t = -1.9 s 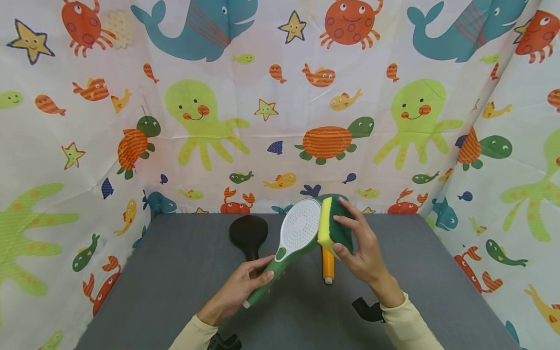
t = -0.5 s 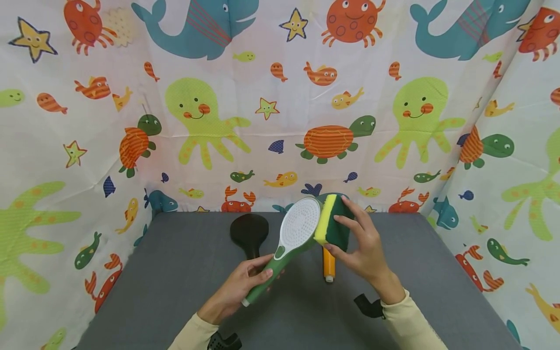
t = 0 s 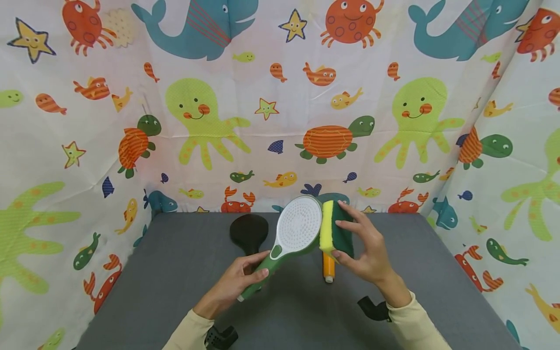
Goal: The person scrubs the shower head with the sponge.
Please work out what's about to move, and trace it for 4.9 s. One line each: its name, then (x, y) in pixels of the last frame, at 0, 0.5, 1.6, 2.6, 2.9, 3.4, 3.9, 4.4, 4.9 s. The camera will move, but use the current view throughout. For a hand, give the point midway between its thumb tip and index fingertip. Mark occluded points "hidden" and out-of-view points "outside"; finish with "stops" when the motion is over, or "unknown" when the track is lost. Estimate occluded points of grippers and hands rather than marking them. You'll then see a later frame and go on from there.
green shower head with white face: (288, 240) (291, 250) (282, 227) (281, 222) (282, 224) (286, 227) (289, 226) (290, 229) (292, 232)
yellow and green sponge: (336, 229) (342, 227) (330, 226) (321, 225) (317, 231) (318, 227) (315, 225) (317, 223) (323, 220)
left hand: (274, 260) (273, 266) (272, 243) (275, 239) (276, 239) (278, 242) (283, 241) (282, 244) (284, 247)
right hand: (336, 235) (343, 225) (330, 226) (315, 233) (310, 239) (311, 234) (307, 232) (311, 231) (315, 229)

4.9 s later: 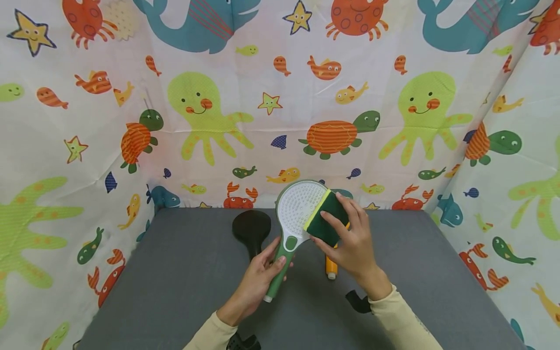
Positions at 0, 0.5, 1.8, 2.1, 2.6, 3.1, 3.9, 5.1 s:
green shower head with white face: (295, 228) (294, 228) (297, 234) (299, 237) (296, 237) (301, 239) (301, 241) (291, 229)
yellow and green sponge: (326, 218) (319, 225) (322, 221) (324, 220) (318, 227) (323, 220) (320, 219) (314, 226)
left hand: (287, 244) (289, 243) (290, 249) (293, 251) (294, 251) (297, 252) (297, 255) (286, 242)
right hand: (319, 226) (312, 232) (315, 230) (317, 228) (310, 233) (314, 228) (312, 226) (309, 234)

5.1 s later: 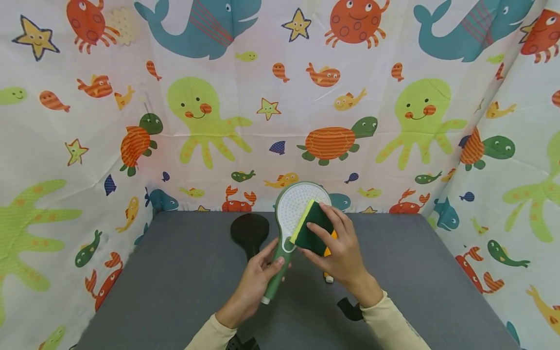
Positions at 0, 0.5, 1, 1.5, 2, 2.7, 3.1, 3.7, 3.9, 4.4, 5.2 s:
green shower head with white face: (290, 231) (289, 225) (291, 224) (290, 222) (289, 222) (290, 223) (290, 223) (289, 220) (287, 214) (283, 208) (288, 213)
yellow and green sponge: (312, 228) (324, 224) (318, 231) (307, 239) (302, 248) (295, 261) (293, 260) (292, 255) (288, 260) (286, 262) (291, 258)
left hand: (285, 245) (281, 240) (281, 239) (280, 238) (279, 237) (280, 238) (280, 238) (279, 237) (277, 232) (274, 224) (278, 230)
right hand: (307, 237) (319, 231) (313, 236) (301, 247) (295, 256) (287, 272) (287, 269) (286, 265) (283, 270) (283, 274) (287, 268)

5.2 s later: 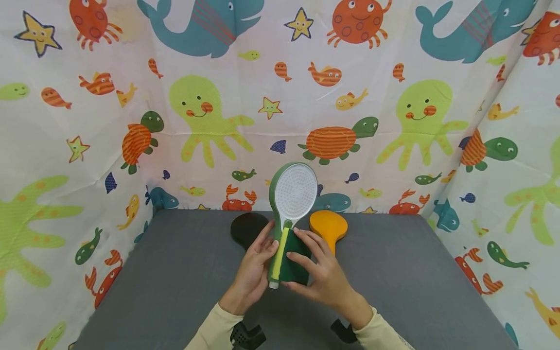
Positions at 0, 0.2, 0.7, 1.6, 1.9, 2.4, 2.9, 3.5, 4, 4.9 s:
green shower head with white face: (289, 212) (288, 213) (290, 215) (288, 214) (285, 213) (285, 214) (289, 214) (287, 215) (291, 216) (291, 224)
yellow and green sponge: (291, 257) (290, 261) (295, 257) (298, 255) (293, 264) (291, 266) (295, 253) (292, 263) (302, 248) (319, 235)
left hand: (279, 229) (282, 232) (284, 236) (285, 234) (281, 231) (278, 232) (282, 234) (280, 233) (283, 238) (281, 244)
right hand: (288, 267) (287, 272) (290, 268) (294, 266) (289, 275) (285, 279) (290, 264) (286, 275) (296, 260) (314, 244)

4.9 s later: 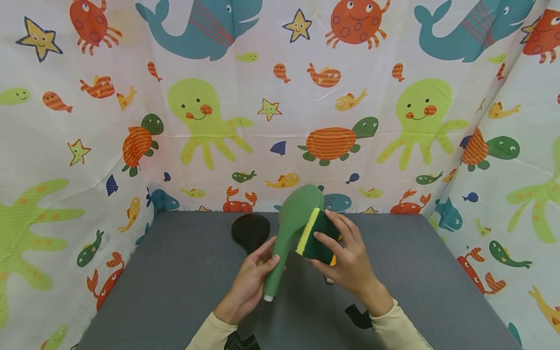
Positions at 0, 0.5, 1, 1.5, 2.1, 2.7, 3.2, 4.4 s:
green shower head with white face: (291, 225) (289, 223) (288, 223) (290, 231) (290, 236) stops
yellow and green sponge: (318, 236) (334, 234) (350, 243) (354, 255) (355, 258) (355, 258) (350, 251) (322, 242)
left hand: (281, 245) (282, 241) (287, 238) (290, 242) (292, 246) (298, 248) (297, 248) (253, 246)
right hand: (314, 245) (328, 242) (342, 251) (348, 262) (348, 265) (347, 265) (344, 259) (316, 248)

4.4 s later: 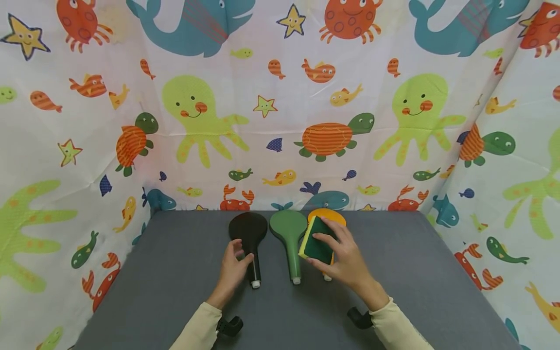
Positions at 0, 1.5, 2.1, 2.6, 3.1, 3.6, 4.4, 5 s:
yellow and green sponge: (318, 241) (317, 243) (318, 240) (317, 241) (308, 245) (303, 245) (317, 237) (311, 242)
black shower head: (249, 239) (243, 241) (250, 228) (264, 225) (278, 228) (284, 229) stops
left hand: (250, 245) (249, 253) (253, 247) (264, 246) (274, 253) (279, 255) stops
right hand: (312, 247) (313, 249) (314, 246) (311, 246) (301, 250) (297, 252) (311, 244) (305, 248)

